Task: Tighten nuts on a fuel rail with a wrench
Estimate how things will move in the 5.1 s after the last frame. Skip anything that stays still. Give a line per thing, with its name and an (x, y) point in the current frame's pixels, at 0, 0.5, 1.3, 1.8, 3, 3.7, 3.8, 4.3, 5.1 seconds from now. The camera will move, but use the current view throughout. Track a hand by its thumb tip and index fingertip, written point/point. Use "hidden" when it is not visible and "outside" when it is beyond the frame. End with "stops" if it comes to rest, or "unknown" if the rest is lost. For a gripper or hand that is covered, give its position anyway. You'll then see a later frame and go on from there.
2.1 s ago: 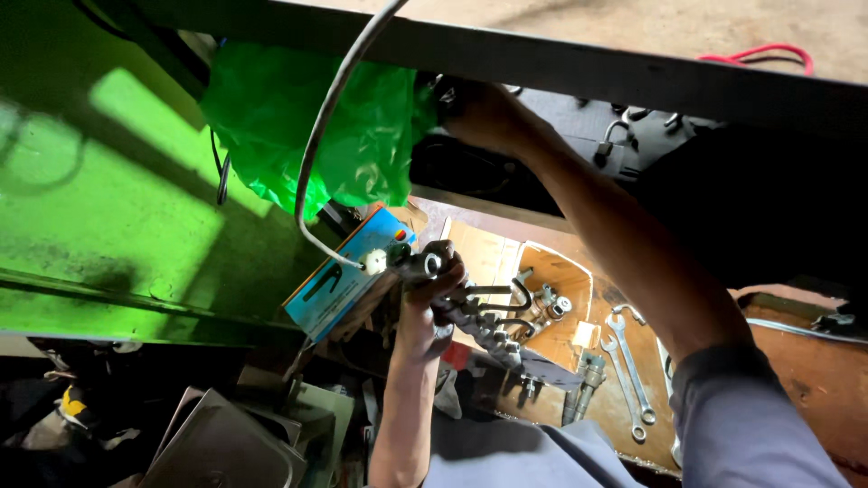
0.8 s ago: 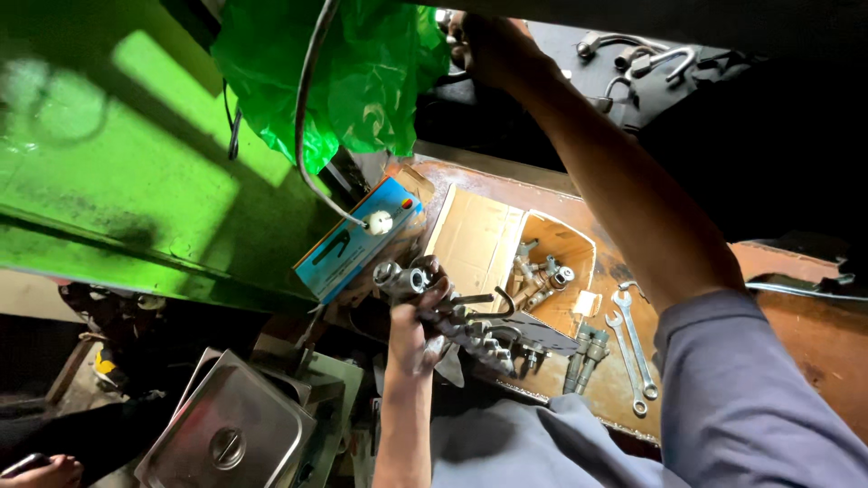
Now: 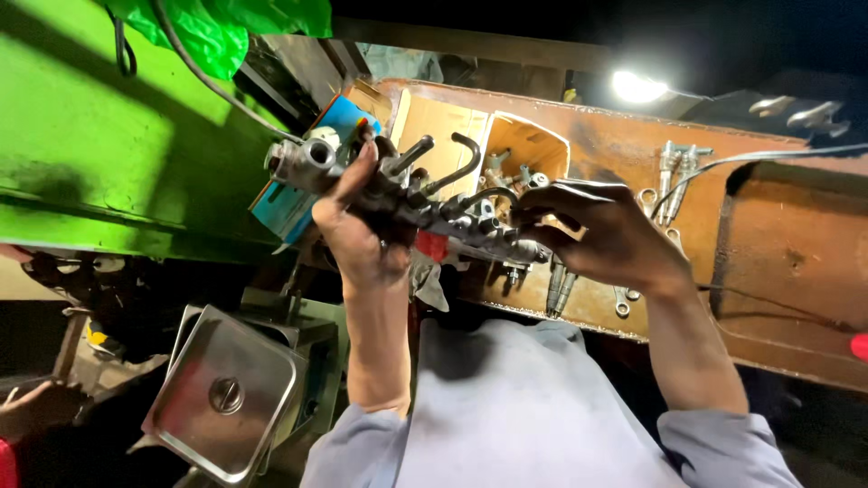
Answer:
metal fuel rail: (404, 206) (447, 236) (465, 231) (469, 232) (699, 321) (728, 276) (730, 272) (760, 271) (705, 269)
bent metal pipe with nut: (570, 187) (518, 216) (584, 208) (576, 231) (771, 348) (793, 310) (796, 307) (794, 303) (769, 286)
left hand: (370, 148)/(379, 146) (420, 177)/(428, 177) (444, 169)/(457, 207) (458, 179)/(452, 184) (688, 265)/(686, 276) (736, 229)/(719, 226) (740, 227)/(727, 223) (760, 215)/(754, 257) (702, 222)/(694, 229)
right hand: (520, 234)/(510, 212) (529, 235)/(521, 234) (544, 253)/(536, 249) (537, 253)/(539, 239) (769, 363)/(773, 351) (774, 327)/(779, 310) (786, 317)/(780, 301) (781, 323)/(781, 300) (728, 297)/(733, 293)

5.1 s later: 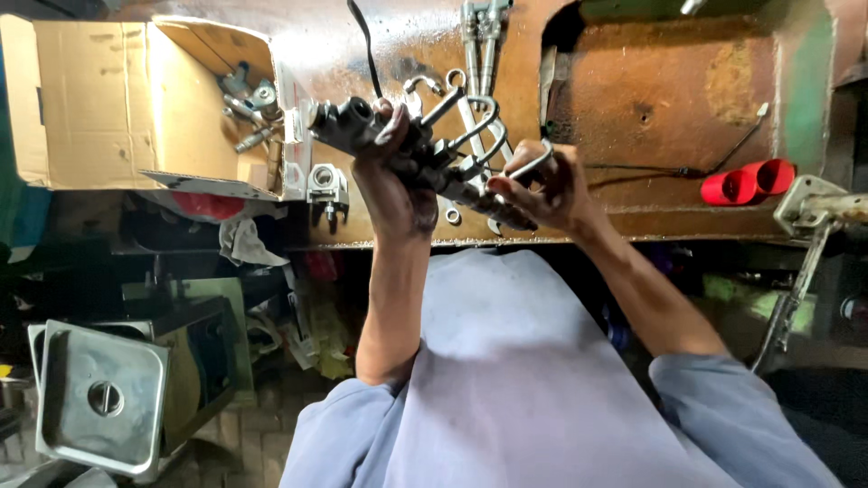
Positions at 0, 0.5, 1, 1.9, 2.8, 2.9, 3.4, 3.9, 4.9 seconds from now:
metal fuel rail: (420, 165) (418, 165) (413, 159) (412, 158) (391, 159) (394, 157) (390, 153) (394, 159) (429, 203)
bent metal pipe with nut: (532, 163) (532, 166) (530, 159) (525, 161) (507, 157) (505, 149) (505, 151) (512, 148) (541, 167)
left hand: (397, 109)/(393, 120) (396, 106)/(389, 109) (389, 107)/(383, 107) (395, 104)/(378, 107) (365, 103)/(362, 110) (364, 104)/(366, 113) (361, 102)/(363, 116) (368, 107)/(372, 121) (397, 153)/(409, 165)
right hand: (490, 187)/(502, 179) (495, 200)/(487, 170) (490, 190)/(498, 182) (503, 197)/(489, 147) (470, 184)/(475, 171) (470, 190)/(465, 149) (475, 181)/(471, 162) (477, 174)/(474, 163) (472, 209)/(471, 183)

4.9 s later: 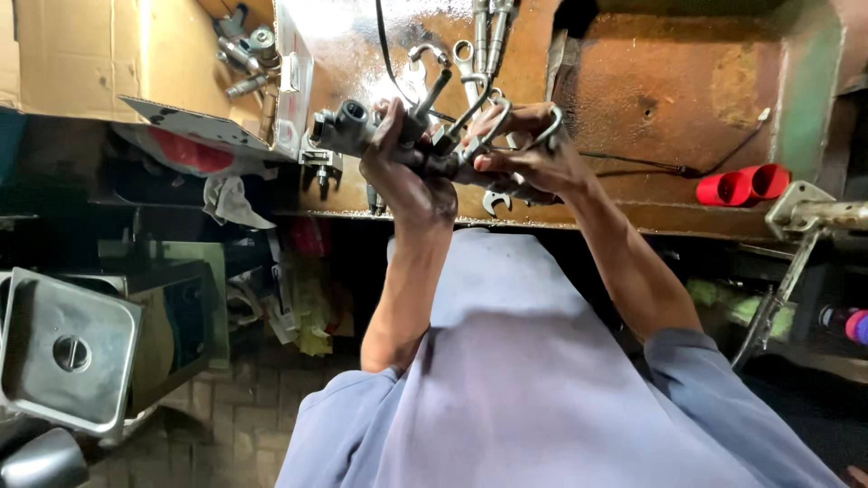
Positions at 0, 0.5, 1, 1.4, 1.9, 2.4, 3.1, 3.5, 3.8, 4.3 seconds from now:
metal fuel rail: (427, 160) (449, 169) (430, 174) (433, 164) (428, 165) (417, 184) (393, 201) (385, 264) (383, 270) (407, 240)
bent metal pipe with nut: (545, 133) (521, 177) (529, 159) (533, 156) (515, 168) (500, 177) (422, 163) (417, 225) (412, 235) (444, 214)
medium combination wrench: hidden (422, 90) (422, 90) (422, 90) (422, 90) (422, 90) (422, 90) (421, 119) (424, 105) (467, 142)
left hand: (398, 102)/(410, 116) (421, 112)/(410, 127) (399, 121)/(391, 143) (408, 115)/(396, 119) (425, 117)/(408, 129) (395, 131)/(397, 132) (416, 229)/(408, 219) (399, 285)/(388, 286) (397, 294)/(382, 298) (414, 264)/(407, 259)
right hand: (471, 172)/(472, 145) (500, 163)/(493, 118) (543, 163)/(533, 122) (507, 165)/(504, 120) (477, 188)/(465, 159) (464, 243)/(451, 212) (502, 215)/(499, 197) (439, 185)/(440, 155) (451, 145)/(458, 107) (493, 210)/(520, 205)

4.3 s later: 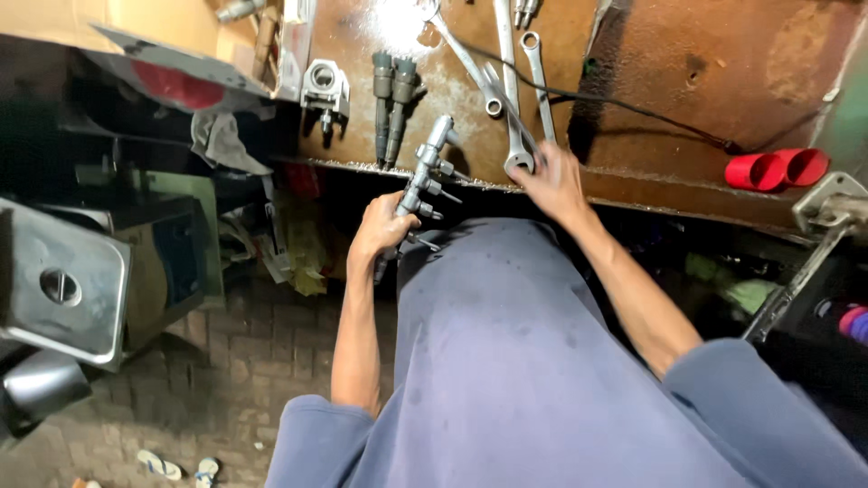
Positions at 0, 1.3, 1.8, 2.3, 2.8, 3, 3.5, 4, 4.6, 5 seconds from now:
metal fuel rail: (412, 197) (410, 195) (415, 192) (417, 190) (421, 181) (413, 169) (463, 149) (467, 150) stops
bent metal pipe with nut: (454, 172) (456, 179) (463, 176) (462, 176) (472, 181) (481, 170) (516, 161) (517, 162) (519, 170) (518, 173)
medium combination wrench: (513, 119) (479, 73) (468, 52) (425, 48) outside (419, 51) (572, 141) (583, 153) (553, 156) (591, 156)
large combination wrench: (510, 79) (510, 79) (483, 32) (438, 32) outside (442, 20) stops
left hand: (418, 224)/(411, 218) (416, 223)/(410, 213) (423, 218)/(419, 208) (426, 213)/(422, 201) (417, 191)/(422, 187) (422, 171)/(435, 168) (462, 168)/(462, 165) (488, 154)/(477, 153) (499, 158)/(478, 158) (498, 159)/(475, 156)
right hand: (509, 172)/(538, 170) (495, 125)/(513, 117) (509, 121)/(518, 112) (465, 93)/(476, 84) (447, 25)/outside (439, 67)/(455, 85) (565, 184)/(553, 171) (603, 182)/(599, 179) (576, 181)/(583, 175) (608, 171)/(607, 166)

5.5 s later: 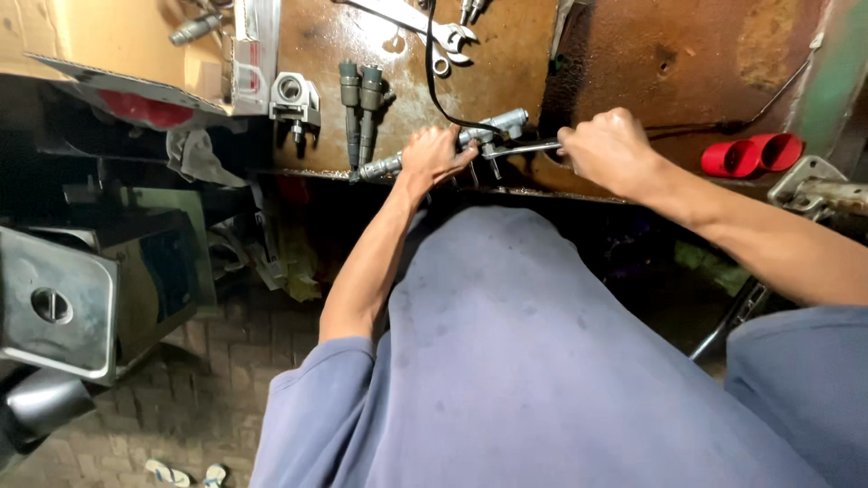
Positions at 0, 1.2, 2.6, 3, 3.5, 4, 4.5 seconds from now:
medium combination wrench: (533, 148) (547, 146) (518, 150) (517, 160) (495, 153) (506, 158) (508, 159)
left hand: (476, 146)/(453, 141) (466, 128)/(457, 136) (459, 131)/(441, 153) (456, 130)/(443, 155) (455, 128)/(442, 151) (453, 132)/(439, 158) (452, 137)/(438, 157)
right hand: (573, 149)/(575, 146) (593, 146)/(601, 138) (541, 155)/(567, 153) (571, 166)/(559, 160) (538, 158)/(540, 166) (542, 167)/(562, 162) (546, 163)/(563, 162)

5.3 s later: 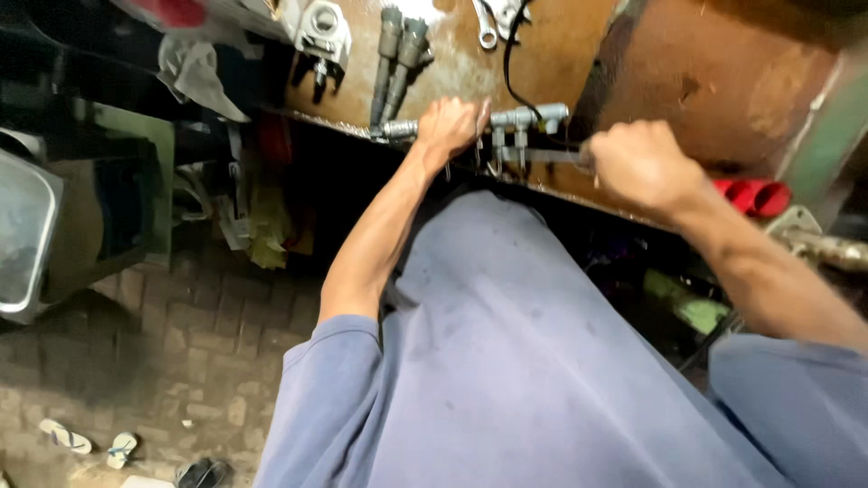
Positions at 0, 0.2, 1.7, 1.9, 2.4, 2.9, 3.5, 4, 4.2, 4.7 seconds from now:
medium combination wrench: (553, 156) hidden hidden (524, 153) (535, 179) (536, 166) (502, 154) (524, 156) (524, 162) (517, 155)
left hand: (490, 102)/(462, 131) (495, 100)/(468, 134) (480, 137)/(477, 120) (493, 121)/(483, 116) (493, 132)/(481, 116) (487, 120)/(485, 113) (492, 118)/(486, 107) (490, 119)/(492, 113) stops
right hand: (608, 160)/(599, 175) (599, 187)/(603, 195) (479, 164)/(480, 183) (562, 191)/(574, 166) (582, 194)/(595, 200) (614, 189)/(580, 166) (532, 166)/(541, 175) (562, 179)/(566, 167) (544, 165)/(588, 195) (568, 178)/(557, 167)

